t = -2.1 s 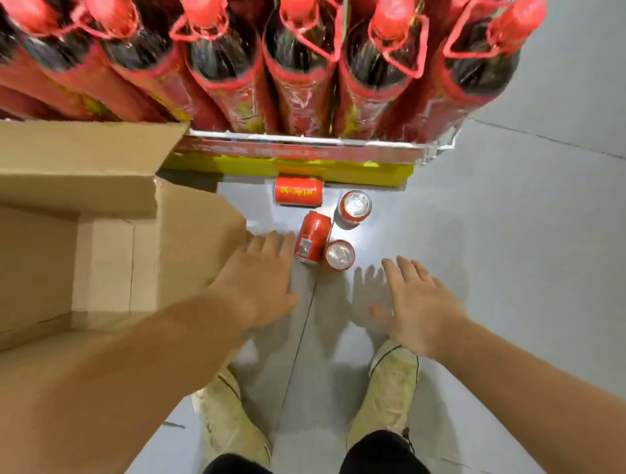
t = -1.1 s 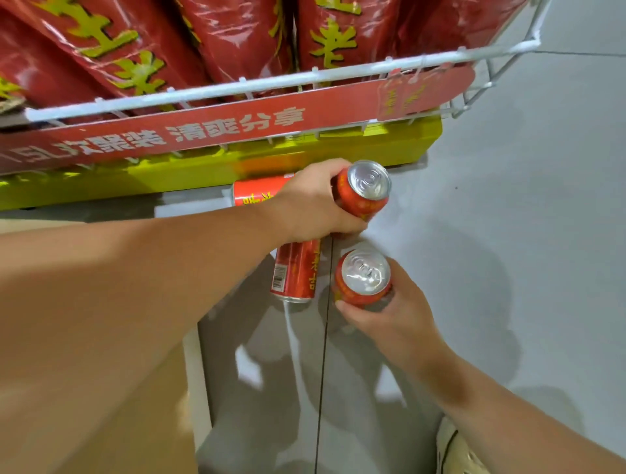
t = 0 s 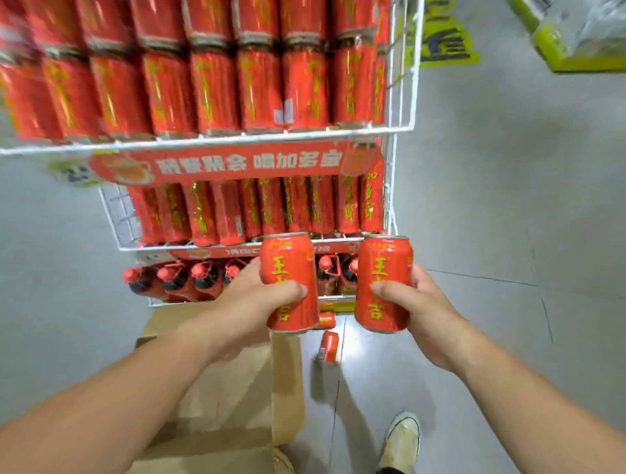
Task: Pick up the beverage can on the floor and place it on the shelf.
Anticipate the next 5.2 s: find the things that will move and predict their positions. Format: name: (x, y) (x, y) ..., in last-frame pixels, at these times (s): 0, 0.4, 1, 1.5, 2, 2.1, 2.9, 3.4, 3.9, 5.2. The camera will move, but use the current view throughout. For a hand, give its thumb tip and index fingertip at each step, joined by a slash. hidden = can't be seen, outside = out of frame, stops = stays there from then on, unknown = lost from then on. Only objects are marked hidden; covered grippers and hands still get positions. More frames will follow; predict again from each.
red beverage can: (290, 282) outside hidden hidden hidden hidden hidden hidden hidden hidden
red beverage can: (383, 283) (384, 40) hidden hidden outside outside outside hidden hidden hidden
left hand: (300, 299)/(302, 271) (56, 66)/(123, 58) unknown
right hand: (372, 294)/(367, 265) (288, 25)/(336, 37) unknown

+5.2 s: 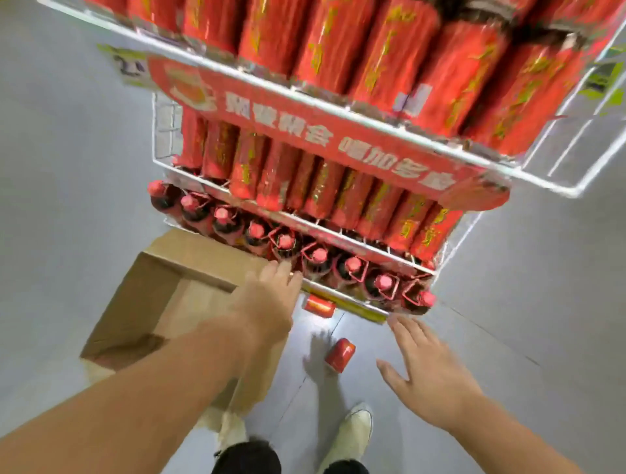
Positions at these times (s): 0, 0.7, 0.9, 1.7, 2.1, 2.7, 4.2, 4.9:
red beverage can: (319, 306) (319, 306) (319, 306) (322, 319) (320, 329) (346, 321) hidden hidden
red beverage can: (339, 355) (339, 355) (339, 355) (342, 355) (352, 356) (404, 352) hidden hidden
left hand: (281, 299)/(292, 273) (302, 338)/(307, 326) (306, 326)/(310, 310) (317, 334)/(313, 320) (323, 344)/(315, 333) (355, 352)/(338, 326) unknown
right hand: (378, 355)/(389, 312) (342, 367)/(352, 358) (339, 360)/(350, 356) (330, 354)/(348, 352) (342, 356)/(357, 351) (382, 351)/(399, 335) unknown

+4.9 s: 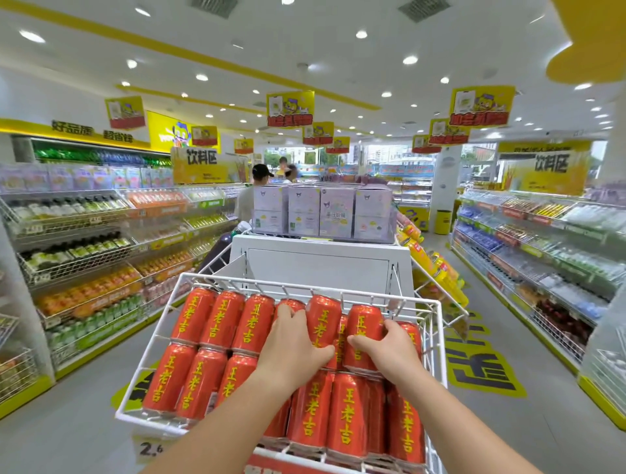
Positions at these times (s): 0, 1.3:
left hand: (336, 343)/(313, 326) (333, 361)/(316, 299)
right hand: (348, 340)/(368, 332) (349, 345)/(363, 318)

